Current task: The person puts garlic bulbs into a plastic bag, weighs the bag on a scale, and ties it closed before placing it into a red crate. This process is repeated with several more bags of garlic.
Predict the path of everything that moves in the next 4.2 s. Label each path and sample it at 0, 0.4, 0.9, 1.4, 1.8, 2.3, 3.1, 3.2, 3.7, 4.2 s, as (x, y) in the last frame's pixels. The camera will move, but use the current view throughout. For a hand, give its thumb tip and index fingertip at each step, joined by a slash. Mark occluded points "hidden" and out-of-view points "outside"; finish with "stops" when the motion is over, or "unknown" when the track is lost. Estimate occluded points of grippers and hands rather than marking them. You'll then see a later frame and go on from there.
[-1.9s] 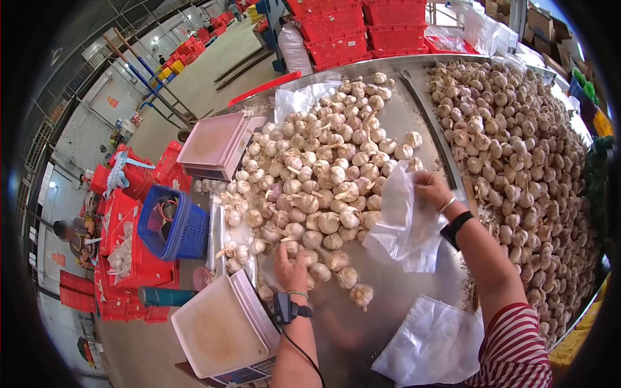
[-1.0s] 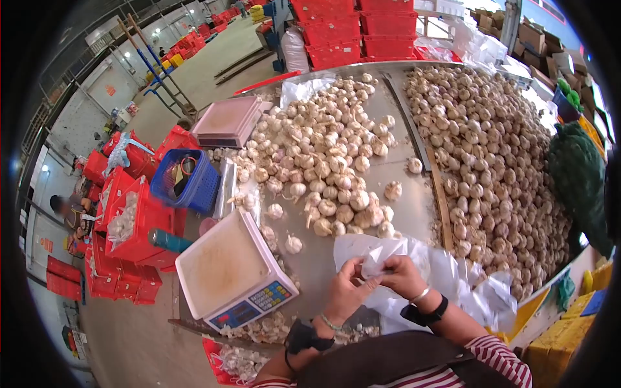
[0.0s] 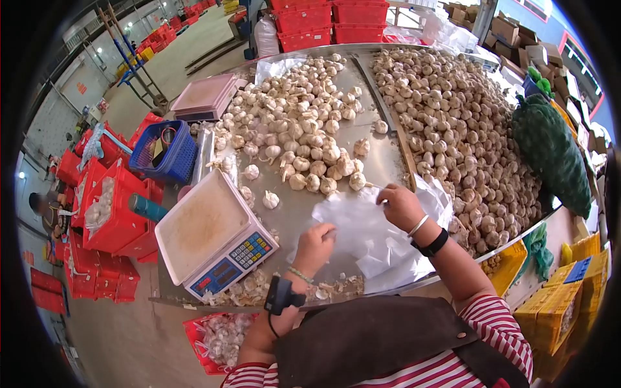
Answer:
clear plastic bag: (351, 223) (354, 231) (322, 167) (339, 172) (317, 223) (177, 239) (157, 263) (168, 255) (157, 263) (157, 260)
left hand: (334, 233)/(334, 229) (319, 234)/(320, 241) (287, 147)/(286, 150) (277, 176)/(275, 179) (249, 224)/(255, 218) (138, 250)/(137, 242) (146, 275)/(150, 276) (144, 278)/(148, 279) (143, 279)/(147, 282) (145, 273)/(149, 274)
right hand: (390, 202)/(381, 198) (381, 196)/(380, 198) (342, 127)/(347, 126) (383, 147)/(388, 149) (371, 181)/(373, 182) (211, 198)/(213, 196) (164, 258)/(154, 251) (191, 244)/(184, 238) (198, 234)/(191, 231) (210, 276)/(175, 259)

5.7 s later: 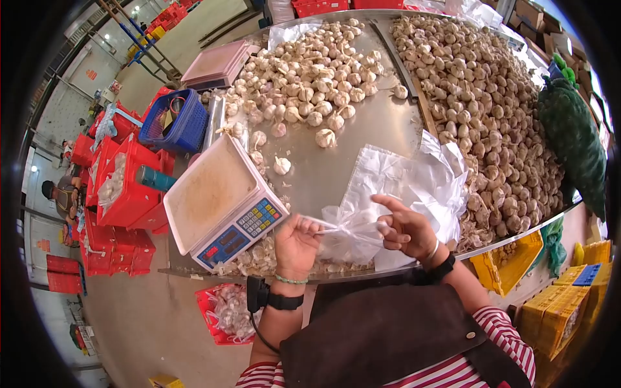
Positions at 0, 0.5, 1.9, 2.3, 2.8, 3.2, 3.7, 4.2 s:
clear plastic bag: (349, 233) (350, 236) (354, 237) (357, 236) (351, 240) (298, 278) (232, 323) (236, 327)
left hand: (296, 214)/(298, 226) (294, 236)/(300, 241) (335, 217)/(339, 222) (346, 228)/(345, 242) (327, 228)/(326, 229) (279, 291)/(284, 288) (238, 337)/(230, 329) (209, 307)/(210, 305)
right hand: (392, 224)/(379, 198) (405, 198)/(398, 176) (401, 214)/(393, 208) (383, 228)/(386, 235) (395, 201)/(389, 207) (253, 340)/(246, 327) unknown

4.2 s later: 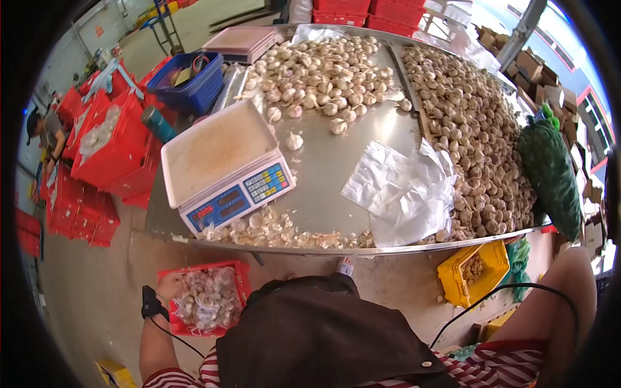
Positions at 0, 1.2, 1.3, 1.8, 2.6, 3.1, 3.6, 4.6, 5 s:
stack of clear plastic bags: (403, 192) (403, 192) (403, 192) (403, 192) (403, 192) (403, 192) (403, 192) (417, 194) (413, 188)
garlic bulb: (406, 105) (406, 105) (405, 105) (392, 85) hidden hidden hidden hidden hidden
white garlic bulb: (294, 142) (307, 131) (325, 127) (324, 125) (324, 125) hidden hidden hidden hidden
garlic bulb with stem: hidden hidden hidden hidden (290, 90) (337, 96) (414, 150) hidden hidden
left hand: (181, 282)/(182, 280) (316, 141)/(309, 126) (322, 129)/(316, 116) (313, 100)/(317, 94) (295, 90)/(285, 87) (336, 93)/(334, 90) (414, 153)/(412, 142) (379, 208)/(378, 203) (379, 188)/(375, 187)

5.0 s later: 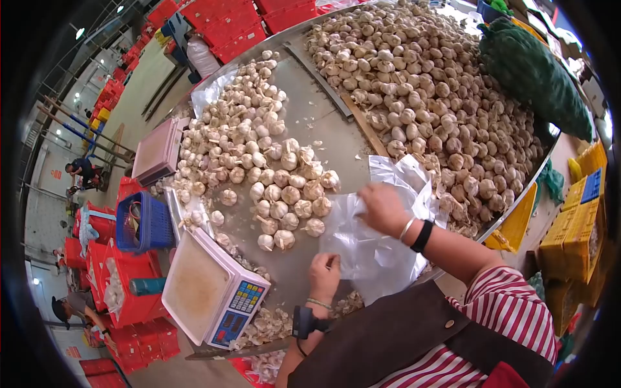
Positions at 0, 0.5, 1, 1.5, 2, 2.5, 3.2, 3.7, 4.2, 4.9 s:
clear plastic bag: hidden (374, 226) (256, 268) (255, 305) (269, 300) (291, 288) (289, 302) (338, 269) (308, 198) (278, 207)
stack of clear plastic bags: (378, 233) (394, 239) (394, 239) (420, 235) (389, 225) stops
left hand: (340, 257)/(336, 256) (373, 195)/(380, 203) (198, 279)/(207, 265) (225, 300)/(234, 277) (248, 306)/(263, 296) (296, 314)/(276, 294) (311, 298)/(306, 283) (296, 278)/(298, 276) (258, 203)/(260, 207) (224, 251)/(222, 242)
right hand: (359, 216)/(363, 198) (388, 231)/(381, 230) (389, 264)/(367, 234) (451, 230)/(439, 227) (302, 307)/(295, 308) (306, 315)/(316, 312) (344, 274)/(330, 266) (366, 227)/(366, 225) (320, 140)/(322, 140) (335, 160)/(338, 161)

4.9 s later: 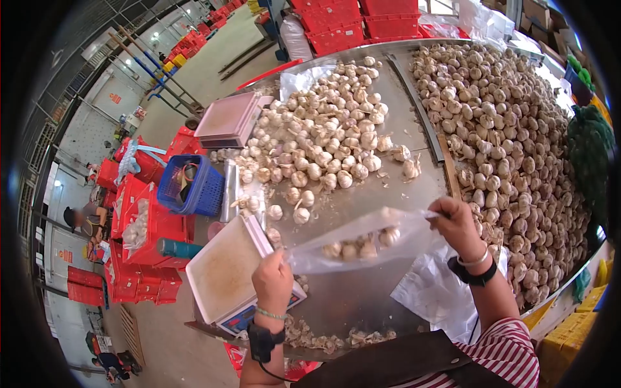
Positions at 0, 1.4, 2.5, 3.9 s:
clear plastic bag: (357, 242) (175, 295) (182, 303) (360, 324)
left hand: (281, 261)/(282, 252) (159, 302)/(160, 294) (156, 305)/(155, 301) (316, 307)/(317, 315)
right hand: (428, 217)/(430, 218) (287, 212)/(288, 210) (222, 298)/(199, 292) (399, 319)/(397, 292)

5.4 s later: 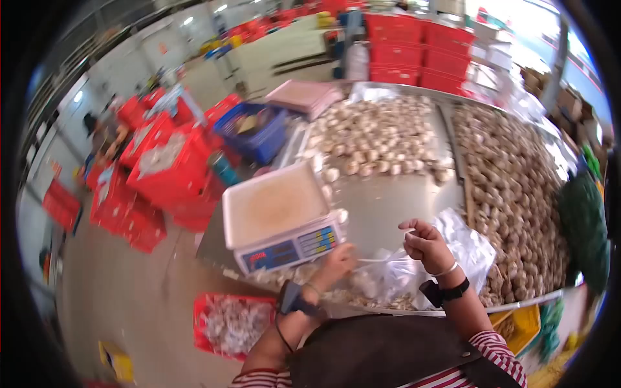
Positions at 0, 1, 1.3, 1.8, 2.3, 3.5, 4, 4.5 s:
clear plastic bag: hidden hidden hidden (473, 251) (506, 274) (471, 258) (425, 232) (415, 244)
stack of clear plastic bags: (461, 252) (461, 252) (451, 261) (455, 253) (463, 252) stops
left hand: (358, 256)/(360, 256) (255, 320)/(256, 321) (295, 279)/(292, 283) (444, 242)/(439, 238) (453, 279)/(462, 264) (448, 253)/(451, 250) (414, 221)/(417, 219) (420, 246)/(428, 245)
right hand: (405, 248)/(399, 233) (418, 243)/(428, 226) (436, 264)/(443, 257) (487, 259)/(485, 260) (526, 267)/(519, 274) (502, 240)/(497, 237) (487, 269)/(485, 268) (463, 224)/(463, 206)

